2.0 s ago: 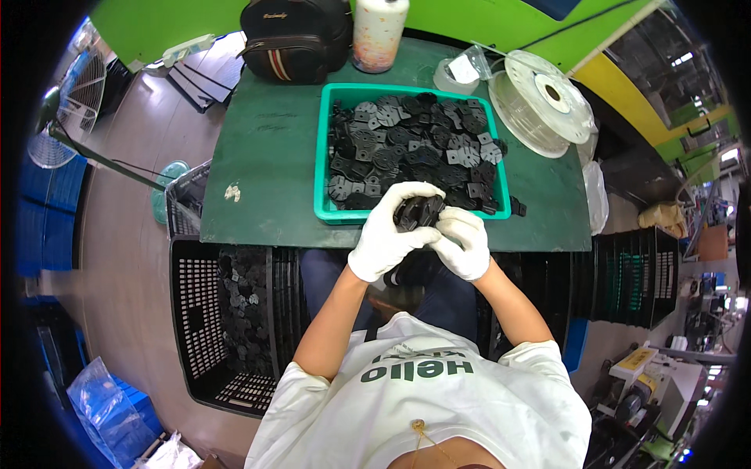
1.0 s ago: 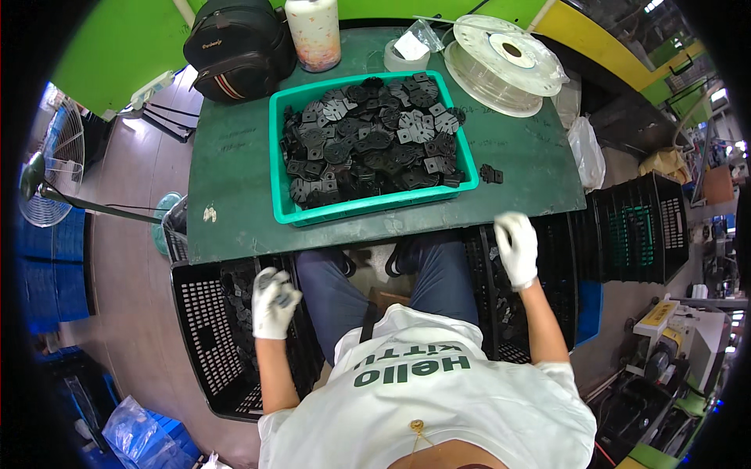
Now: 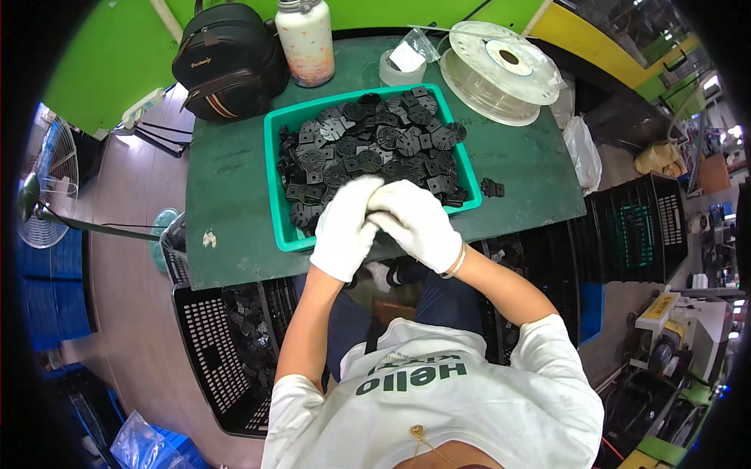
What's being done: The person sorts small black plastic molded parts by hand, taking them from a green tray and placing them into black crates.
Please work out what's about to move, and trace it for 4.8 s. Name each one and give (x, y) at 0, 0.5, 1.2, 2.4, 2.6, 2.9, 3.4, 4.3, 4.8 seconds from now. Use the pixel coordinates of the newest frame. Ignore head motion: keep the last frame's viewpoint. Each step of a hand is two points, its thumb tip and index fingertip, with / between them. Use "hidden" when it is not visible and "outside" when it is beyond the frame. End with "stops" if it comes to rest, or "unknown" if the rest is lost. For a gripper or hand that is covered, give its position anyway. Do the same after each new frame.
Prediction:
stack of black plastic parts: hidden (336, 203) (337, 192) (342, 194) (342, 195) (350, 180) (344, 188) (335, 194) (338, 193)
left hand: (376, 213)/(378, 180) (321, 177)/(326, 171) (339, 174)/(331, 164) unknown
right hand: (374, 218)/(373, 206) (424, 147)/(415, 130) (393, 147)/(394, 136) (433, 122)/(415, 113) (431, 129)/(421, 116) (375, 174)/(369, 173) (428, 111)/(424, 89) (447, 128)/(441, 116) (426, 133)/(426, 125)

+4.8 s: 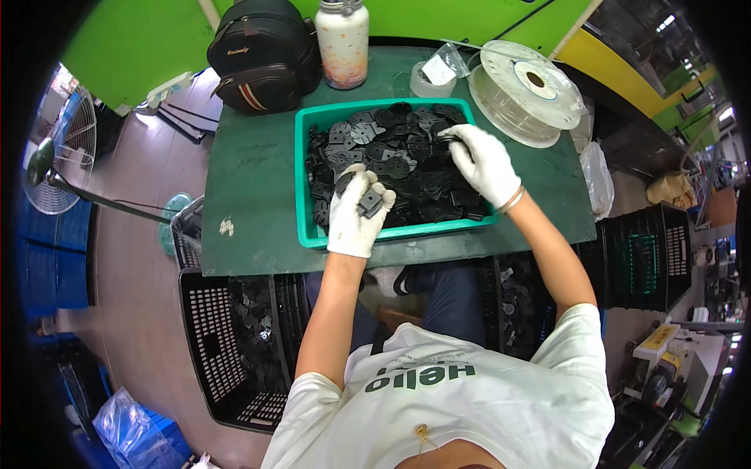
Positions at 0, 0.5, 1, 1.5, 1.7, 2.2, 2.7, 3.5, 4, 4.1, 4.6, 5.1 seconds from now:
stack of black plastic parts: (361, 196) (380, 197) (434, 230) hidden hidden hidden hidden hidden hidden hidden hidden hidden
stack of black plastic parts: hidden hidden hidden hidden hidden hidden (424, 157) (363, 189) (359, 193) stops
left hand: (356, 174)/(356, 169) (415, 198)/(380, 174) (461, 241)/(418, 188) (534, 315)/(527, 288) (529, 322)/(526, 298) (403, 200)/(405, 193) (396, 196)/(382, 170) (311, 176)/(366, 158) (363, 181)/(362, 165) stops
right hand: (452, 147)/(453, 139) (409, 205)/(396, 185) (451, 252)/(443, 215) (529, 305)/(516, 293) (527, 307)/(517, 300) (467, 147)/(466, 130) (427, 169)/(431, 148) (436, 139)/(446, 125) (430, 154)/(436, 139) (440, 151)/(447, 136) (508, 160)/(509, 159) (444, 159)/(444, 141)

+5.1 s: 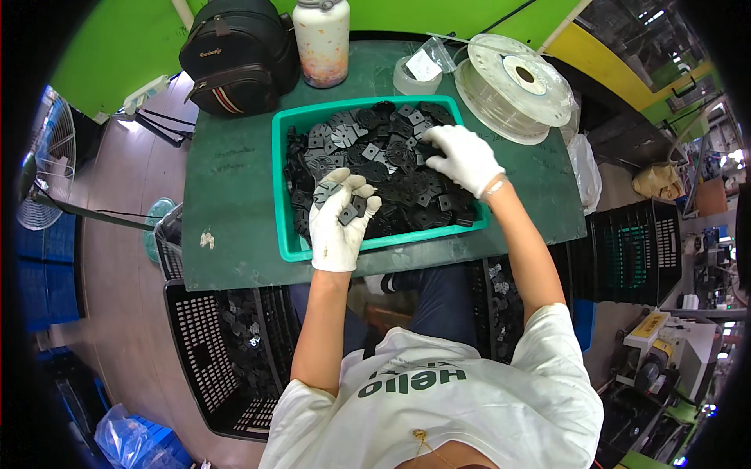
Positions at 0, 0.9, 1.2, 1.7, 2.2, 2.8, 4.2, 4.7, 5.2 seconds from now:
stack of black plastic parts: (340, 202) (346, 199) (343, 201) (347, 198) (358, 199) (356, 196) (344, 193) (381, 224) (335, 266)
left hand: (345, 189)/(341, 173) (348, 186)/(347, 170) (347, 187)/(343, 171) (343, 175)/(351, 169) (331, 172)/(352, 167) (329, 175)/(350, 165) (360, 189)/(333, 166) (405, 223)/(335, 186) (349, 258)/(302, 236)
right hand: (431, 160)/(431, 141) (417, 142)/(404, 122) (463, 142)/(468, 133) (497, 174)/(504, 163) (415, 130)/(416, 112) (388, 149)/(378, 131) (368, 186)/(360, 173) (389, 213)/(383, 189) (359, 260)/(340, 239)

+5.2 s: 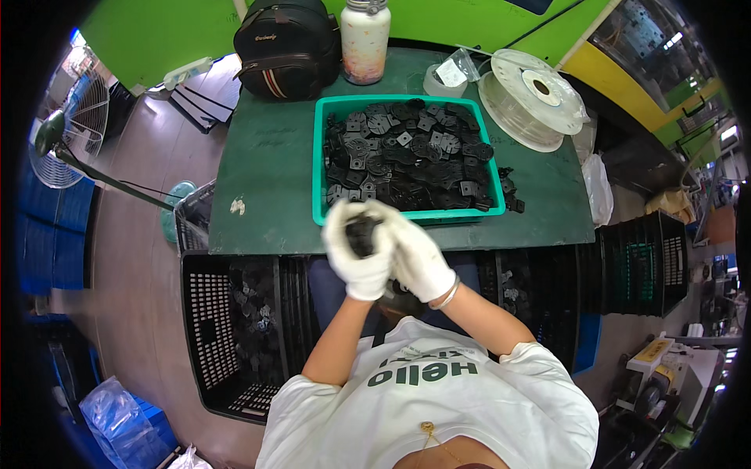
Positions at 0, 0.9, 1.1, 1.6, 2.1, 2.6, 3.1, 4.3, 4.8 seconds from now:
stack of black plastic parts: hidden hidden (391, 153) (357, 206) (334, 207) (336, 206) (341, 204) (397, 216) (416, 236)
left hand: (376, 227)/(336, 200) (259, 250)/(249, 238) (334, 193)/(353, 183) (348, 185)/(353, 174) (316, 188)/(321, 177) (317, 188)/(322, 177) (321, 182)/(335, 172) (412, 218)/(398, 201) (431, 233)/(425, 217)
right hand: (386, 228)/(369, 211) (435, 125)/(431, 106) (409, 166)/(396, 149) (367, 131)/(355, 120) (363, 154)/(364, 133) (368, 172)/(359, 148) (355, 149)/(355, 139) (414, 225)/(416, 208) (431, 243)/(434, 228)

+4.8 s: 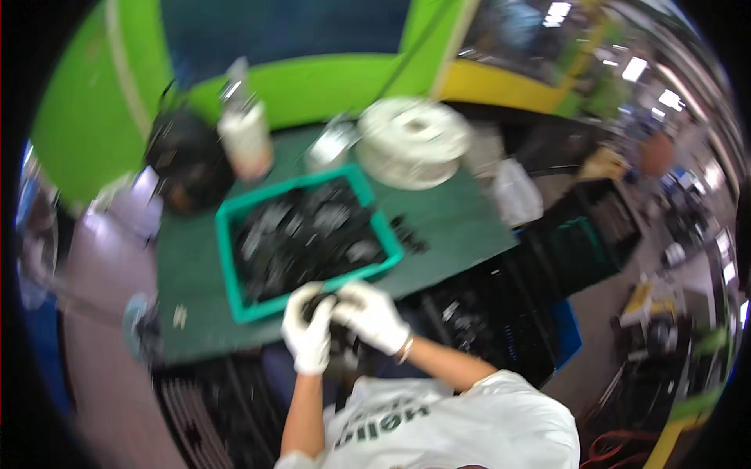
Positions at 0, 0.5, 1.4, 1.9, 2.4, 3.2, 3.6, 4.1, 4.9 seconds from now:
stack of black plastic parts: (319, 307) (360, 307) (379, 310) (376, 332) (386, 337) (393, 332) (395, 345) (391, 351) (384, 351)
left hand: (330, 301)/(321, 290) (362, 306)/(358, 298) (376, 313)/(372, 297) (399, 333)/(391, 314) (411, 341)/(395, 311) (392, 354)/(388, 327) (372, 336)/(380, 330) (374, 348)/(376, 344) (366, 347)/(369, 344)
right hand: (336, 310)/(336, 295) (370, 316)/(366, 305) (394, 322)/(390, 309) (465, 321)/(464, 319) (454, 313)/(452, 309) (405, 328)/(398, 323) (401, 336)/(394, 329) (395, 346)/(386, 344) (386, 345)/(377, 343)

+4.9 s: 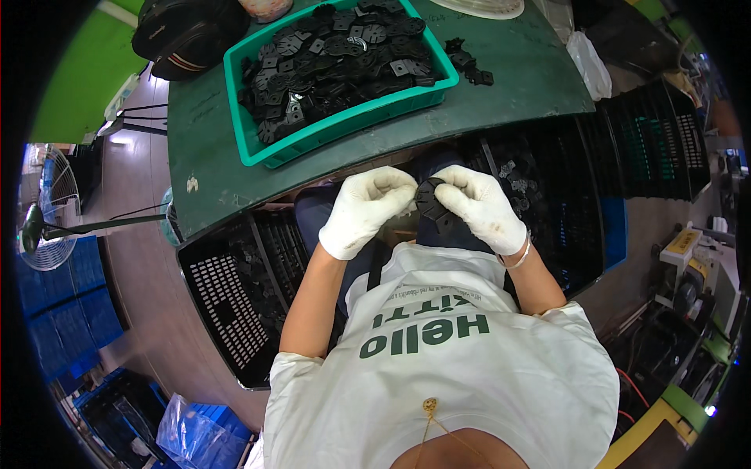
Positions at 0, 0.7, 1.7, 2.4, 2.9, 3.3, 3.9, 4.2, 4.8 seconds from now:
stack of black plastic parts: (433, 200) (432, 208) (412, 198) (415, 191) (514, 84) (527, 143) hidden hidden hidden
small bunch of black plastic pieces: (468, 63) (468, 63) (468, 63) (468, 63) (468, 63) (471, 76) (516, 128) (541, 170) (602, 236)
left hand: (409, 193)/(414, 189) (412, 201)/(418, 193) (408, 210)/(406, 195) (408, 205)/(404, 186) (466, 125)/(466, 85) (471, 89)/(470, 51) (511, 132)/(520, 115) (535, 175)/(553, 151) (588, 245)/(599, 221)
right hand: (436, 192)/(425, 189) (434, 199)/(420, 204) (425, 198)/(417, 183) (424, 195)/(414, 184) (508, 80)/(509, 79) (530, 137)/(525, 135) (531, 131)/(523, 123) (549, 172)/(547, 164) (609, 249)/(613, 242)

